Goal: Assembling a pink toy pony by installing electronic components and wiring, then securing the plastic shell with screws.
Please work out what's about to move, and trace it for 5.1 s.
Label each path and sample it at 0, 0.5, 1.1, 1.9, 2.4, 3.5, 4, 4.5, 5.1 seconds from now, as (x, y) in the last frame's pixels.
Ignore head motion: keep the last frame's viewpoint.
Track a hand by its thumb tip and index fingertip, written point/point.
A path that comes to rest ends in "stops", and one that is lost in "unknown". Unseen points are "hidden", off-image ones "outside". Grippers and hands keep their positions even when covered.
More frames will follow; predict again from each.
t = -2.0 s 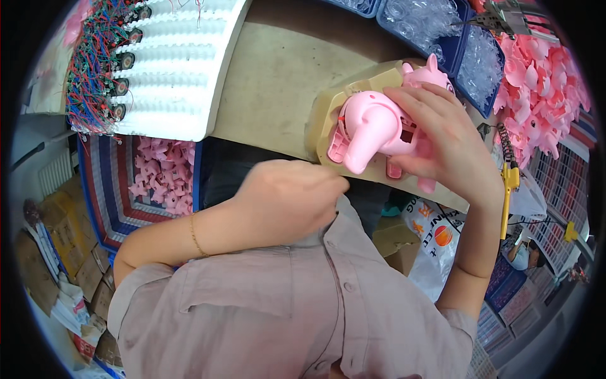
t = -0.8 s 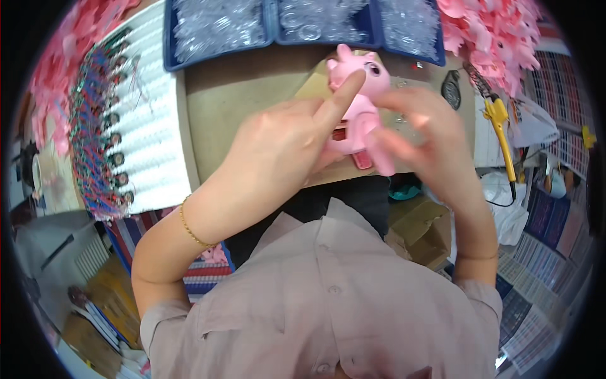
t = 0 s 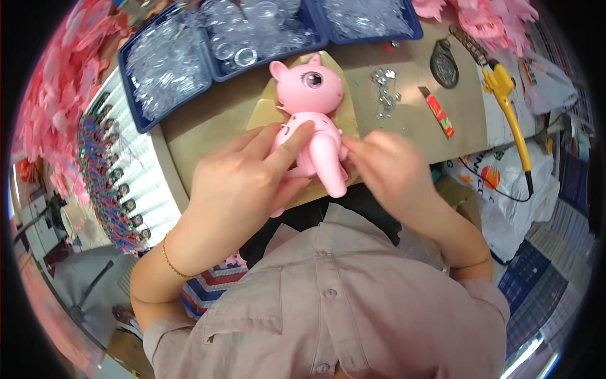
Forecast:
pink toy pony: (311, 128) (314, 131) (311, 130) (311, 129) (311, 132) (315, 129) (323, 129) (327, 132) (329, 133)
left hand: (294, 177)/(310, 127) (315, 180)/(315, 130) (300, 180)/(307, 127) (294, 180)/(313, 125) (299, 182)/(306, 123) (314, 172)/(311, 120) (341, 149)/(316, 91) (339, 151)/(310, 91) (314, 137)/(314, 91)
right hand: (353, 154)/(348, 138) (266, 69)/(289, 65) (345, 166)/(350, 147) (317, 190)/(311, 203) (346, 166)/(355, 149) (309, 2)/(313, 34) unknown

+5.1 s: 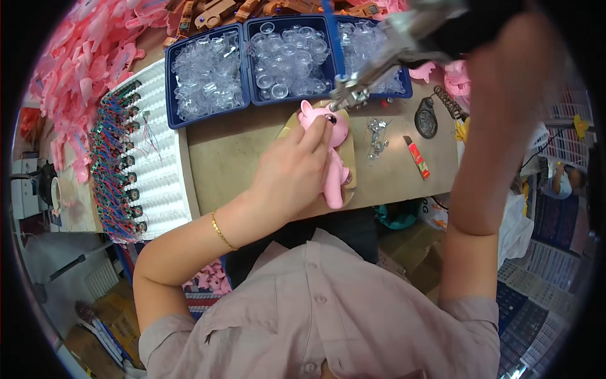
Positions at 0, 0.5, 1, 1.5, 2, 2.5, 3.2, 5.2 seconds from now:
pink toy pony: (332, 159) (330, 160) (328, 167) (325, 166) (297, 172) stops
black pneumatic screwdriver: (440, 28) (431, 94) (434, 152) (419, 261) (333, 94) (300, 103) (188, 148) (229, 23)
left hand: (319, 163)/(324, 127) (310, 166)/(315, 138) (311, 157)/(318, 127) (306, 158)/(318, 124) (230, 70)/(228, 64) (220, 64)/(216, 63) (286, 234)/(283, 232) (267, 186)/(276, 178)

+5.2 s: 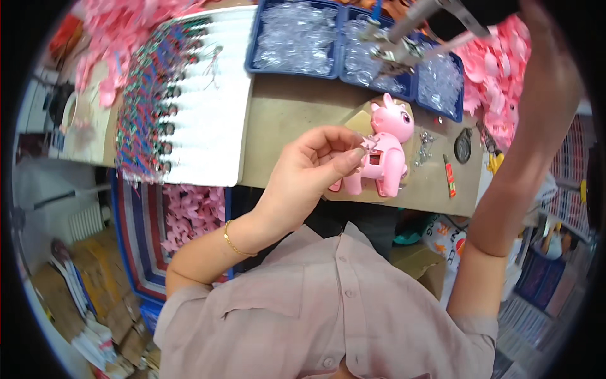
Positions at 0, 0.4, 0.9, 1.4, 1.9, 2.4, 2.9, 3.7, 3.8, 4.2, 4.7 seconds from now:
pink toy pony: (384, 147) (386, 141) (382, 142) (383, 138) (380, 142) (347, 146) (335, 147) (348, 162) (342, 169) (378, 198) (356, 182)
black pneumatic screwdriver: (454, 17) outside outside outside stops
clear round plastic cap: hidden hidden hidden hidden hidden hidden hidden (291, 145) (285, 160) (349, 241) hidden
left hand: (359, 152)/(362, 149) (373, 177)/(378, 145) (350, 168)/(366, 139) (356, 170)/(371, 137) (371, 173)/(381, 148) (330, 164)/(348, 158) (336, 190)/(332, 162) (363, 218)/(344, 154) (348, 220)/(344, 158) (345, 209)/(344, 182) (278, 148)/(361, 185)

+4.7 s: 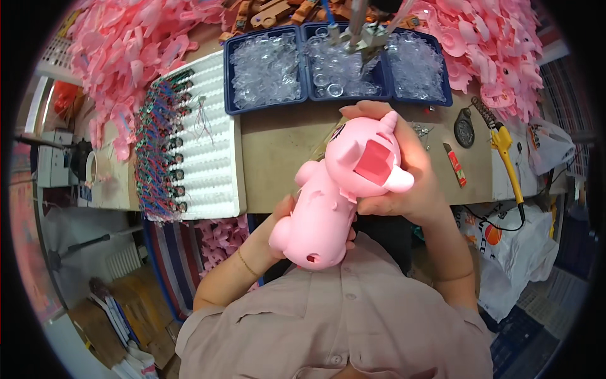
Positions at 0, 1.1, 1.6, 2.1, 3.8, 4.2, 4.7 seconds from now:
orange motor gearbox: hidden hidden hidden hidden (367, 162) (347, 171) (337, 174)
left hand: (268, 174)/(349, 195) outside unknown
right hand: (356, 229)/(357, 100) (416, 69)/(414, 70) outside outside (384, 167)/(373, 121) (356, 203)/(363, 141) (371, 196)/(368, 183)

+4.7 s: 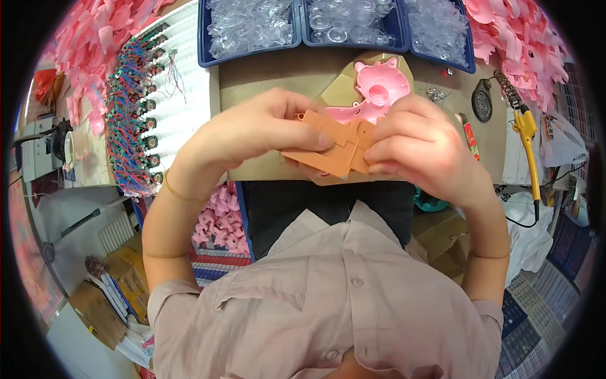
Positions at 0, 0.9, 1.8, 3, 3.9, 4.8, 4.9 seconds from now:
orange motor gearbox: (336, 145) (370, 123) (350, 132) (350, 132) (363, 126) (359, 140) (359, 140)
wire harness with speaker: hidden hidden (104, 86) (298, 112) (271, 82) (302, 82) (300, 86)
left hand: (327, 152)/(335, 140) (363, 155)/(356, 118) (82, 84)/(92, 67) (288, 130)/(303, 105) (258, 96)/(260, 85) (290, 95)/(273, 68) (294, 103)/(274, 70)
right hand: (378, 172)/(376, 157) (403, 125)/(391, 97) (416, 142)/(412, 128) (340, 94)/(334, 79) (382, 134)/(364, 104) (307, 94)/(312, 86) (303, 89)/(313, 90)

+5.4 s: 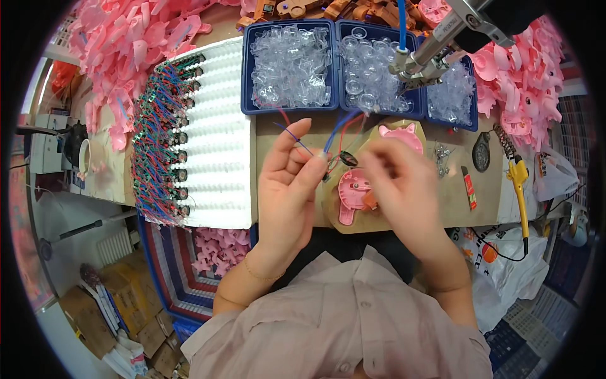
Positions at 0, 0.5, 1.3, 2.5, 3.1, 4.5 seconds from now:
wire harness with speaker: (325, 155) (338, 159) (342, 168) (308, 132) hidden (329, 196)
yellow soldering iron: (520, 185) (520, 185) (520, 185) (520, 185) (520, 185) (485, 201)
left hand: (320, 161)/(304, 120) (333, 167)/(304, 137) (333, 170)/(329, 162) (314, 158)/(316, 139) (324, 187)/(327, 179) (355, 226)/(364, 219)
right hand: (365, 157)/(366, 160) (343, 161)/(355, 165) (360, 126)/(349, 134) (305, 112)/(328, 111) (504, 210)/(512, 201) (483, 209)/(508, 182)

